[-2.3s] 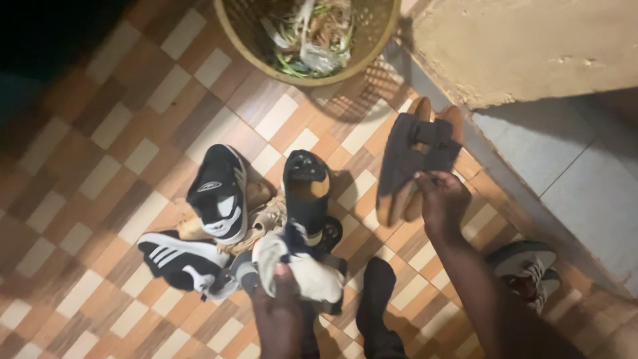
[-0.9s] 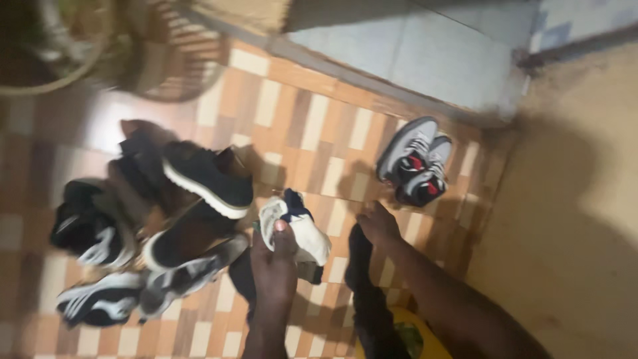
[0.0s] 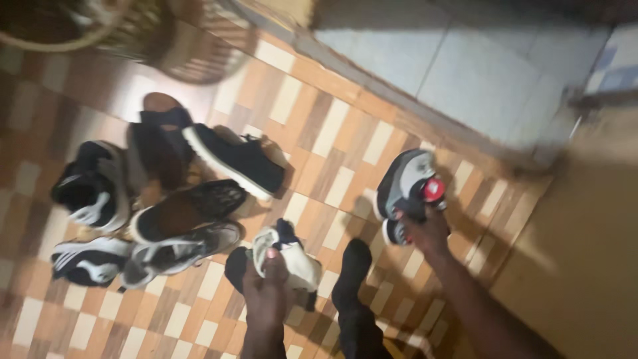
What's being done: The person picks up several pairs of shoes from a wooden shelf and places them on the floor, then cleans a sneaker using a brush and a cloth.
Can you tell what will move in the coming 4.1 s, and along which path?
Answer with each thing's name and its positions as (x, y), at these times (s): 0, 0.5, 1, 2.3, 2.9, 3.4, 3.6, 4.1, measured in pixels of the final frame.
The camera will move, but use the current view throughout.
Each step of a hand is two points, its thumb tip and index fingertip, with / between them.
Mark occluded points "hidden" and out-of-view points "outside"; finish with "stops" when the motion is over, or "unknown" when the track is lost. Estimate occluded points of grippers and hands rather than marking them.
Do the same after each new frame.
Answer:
grey and black sneaker with red trim: (407, 185) (73, 319) (43, 324) (3, 184) stops
grey and black sneaker with red trim: (411, 221) (77, 304) (51, 315) (91, 152) stops
white cloth with navy patch: (287, 257) (213, 314) (212, 337) (209, 221) (171, 235) (182, 234) (215, 236) (244, 274)
olive plastic waste basket: (70, 20) (70, 20) (70, 20) outside (130, 30) (290, 105) (310, 143) (305, 192)
wide brush with wooden handle: (302, 297) outside outside (125, 212) (60, 237) (115, 264) (176, 278) (264, 281)
left hand: (272, 249)/(275, 243) outside outside (23, 197)/(71, 192) outside/(7, 215) (27, 225)/(73, 222) (123, 221)/(154, 230) (222, 257)/(238, 261)
right hand: (396, 214)/(404, 208) (143, 356)/(152, 308) (135, 344)/(148, 324) (160, 53)/(165, 50) (207, 92)/(205, 87) (304, 165)/(306, 160) (324, 200)/(326, 194) (335, 232)/(344, 221)

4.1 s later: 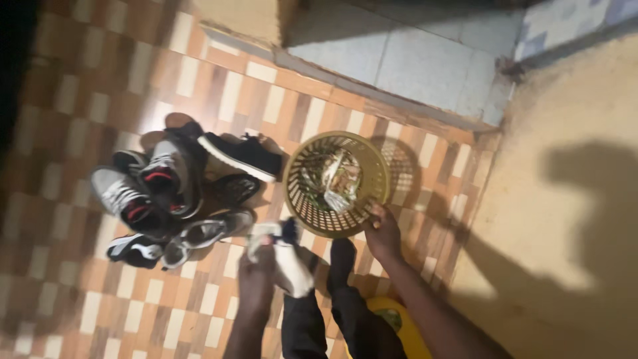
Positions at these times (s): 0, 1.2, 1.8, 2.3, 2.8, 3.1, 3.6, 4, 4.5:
grey and black sneaker with red trim: (130, 199) (130, 199) (157, 210) (133, 251) outside outside hidden hidden hidden
white cloth with navy patch: (282, 256) (211, 277) (216, 252) (180, 284) stops
olive plastic waste basket: (337, 184) (321, 149) stops
wide brush with wooden handle: (304, 263) (206, 243) (219, 214) (254, 233) outside outside outside outside outside
left hand: (270, 243)/(282, 246) (196, 282)/(179, 288) (195, 257)/(179, 259) (181, 251)/(152, 245) (183, 358)/(182, 334) outside unknown
right hand: (365, 221)/(373, 211) (227, 258)/(215, 246) (218, 226)/(215, 220) (230, 259)/(218, 259) (267, 333)/(278, 308) outside outside unknown

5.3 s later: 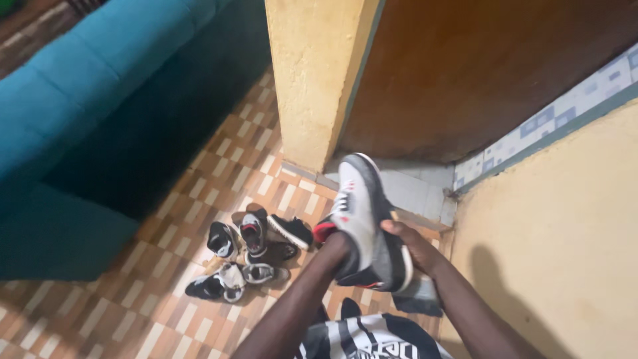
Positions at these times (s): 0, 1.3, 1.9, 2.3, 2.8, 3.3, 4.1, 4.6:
grey and black sneaker with red trim: (367, 224) (359, 212) (359, 189) (360, 185) stops
wide brush with wooden handle: (417, 296) (391, 198) (375, 194) (373, 193) (364, 191) (367, 191) (371, 189) (365, 182)
left hand: (358, 207)/(372, 206) (355, 193)/(364, 195) (371, 186)/(365, 172) (369, 186)/(363, 176) (369, 178)/(365, 172) (368, 173)/(364, 168) (364, 172)/(362, 168) (361, 175)/(359, 172)
right hand: (386, 225)/(366, 226) (394, 186)/(385, 194) (378, 182)/(372, 189) (378, 185)/(378, 190) (370, 180)/(365, 184) (372, 180)/(368, 184) (375, 177)/(370, 182) (368, 170)/(364, 175)

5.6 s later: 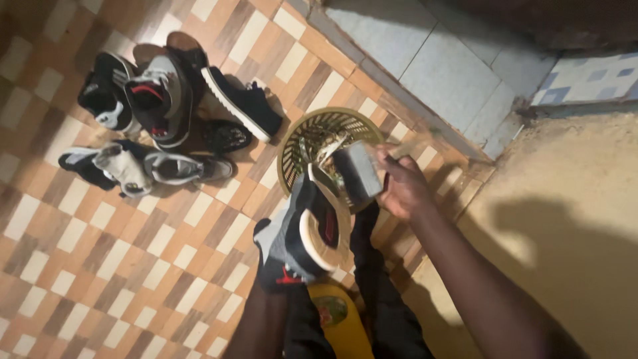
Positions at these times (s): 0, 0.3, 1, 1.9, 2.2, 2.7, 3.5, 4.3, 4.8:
grey and black sneaker with red trim: (306, 227) (309, 226) (305, 227) (316, 226) (318, 223) (315, 234) (304, 224) (314, 236) (309, 231)
wide brush with wooden handle: (363, 170) (359, 161) (349, 200) (359, 188) (356, 170) (352, 190) (357, 211) (367, 168) (361, 180)
left hand: (308, 205)/(318, 178) (308, 203)/(321, 179) (314, 185)/(332, 166) (315, 180)/(330, 174) (327, 178)/(341, 173) (321, 195)/(334, 189) (313, 188)/(326, 179) (312, 201)/(324, 191) (315, 202)/(327, 190)
right hand: (380, 159)/(378, 154) (368, 151)/(371, 146) (362, 172)/(354, 170) (369, 160)/(364, 157) (369, 147)/(364, 150) (363, 164)/(362, 165) (367, 188)/(357, 181) (382, 153)/(378, 150) (377, 164)/(372, 158)

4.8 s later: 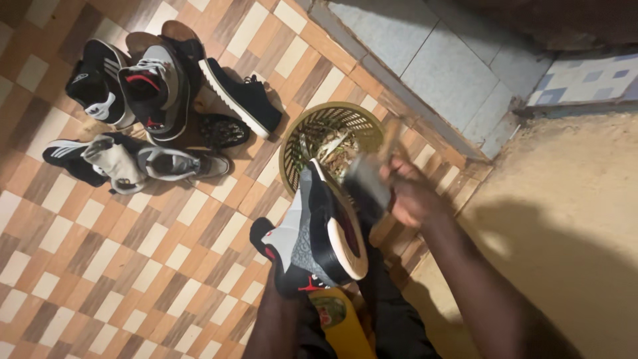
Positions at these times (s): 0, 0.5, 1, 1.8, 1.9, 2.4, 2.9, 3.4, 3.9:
grey and black sneaker with red trim: (316, 231) (312, 245) (286, 283) (218, 257) (222, 255) (215, 248) (217, 245) (115, 343) outside
white cloth with navy patch: (114, 162) (114, 162) (114, 162) (114, 162) (114, 162) (114, 162) (136, 148) outside hidden
wide brush with wooden handle: (369, 182) (363, 207) (340, 209) (242, 148) (245, 150) (248, 147) hidden hidden hidden
left hand: (323, 203)/(335, 191) (320, 215)/(331, 201) (293, 248)/(303, 232) (226, 258)/(232, 249) (224, 254)/(230, 245) (222, 248)/(228, 238) (220, 256)/(226, 245) (113, 345)/(122, 315) outside
right hand: (384, 166)/(378, 159) (376, 197)/(363, 186) (346, 198)/(344, 193) (260, 144)/(257, 149) (261, 144)/(257, 152) (240, 170)/(243, 169) (223, 129)/(231, 102) outside/(65, 348) outside

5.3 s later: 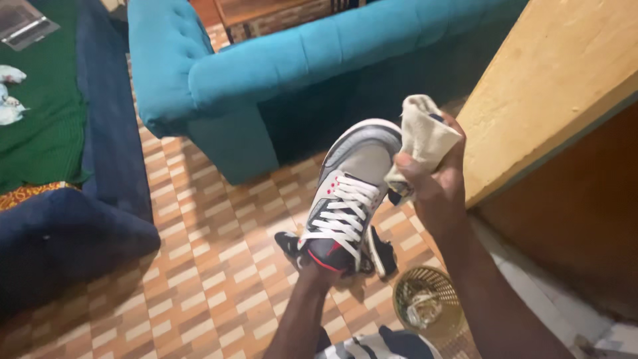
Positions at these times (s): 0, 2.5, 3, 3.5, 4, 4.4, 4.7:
grey and black sneaker with red trim: (351, 194) (317, 215) (291, 211) (271, 195) (280, 194) (305, 220) (282, 191)
white cloth with navy patch: (421, 142) (318, 158) (309, 178) (291, 265) (296, 270) (318, 179) (283, 289)
left hand: (342, 214)/(350, 203) (308, 223)/(310, 220) (278, 222)/(287, 221) (257, 213)/(253, 201) (268, 207)/(297, 187) (315, 235)/(296, 226) (270, 214)/(290, 192)
right hand: (399, 165)/(426, 121) (322, 179)/(315, 150) (314, 195)/(321, 162) (336, 274)/(326, 253) (333, 280)/(328, 252) (321, 212)/(328, 168) (332, 302)/(318, 273)

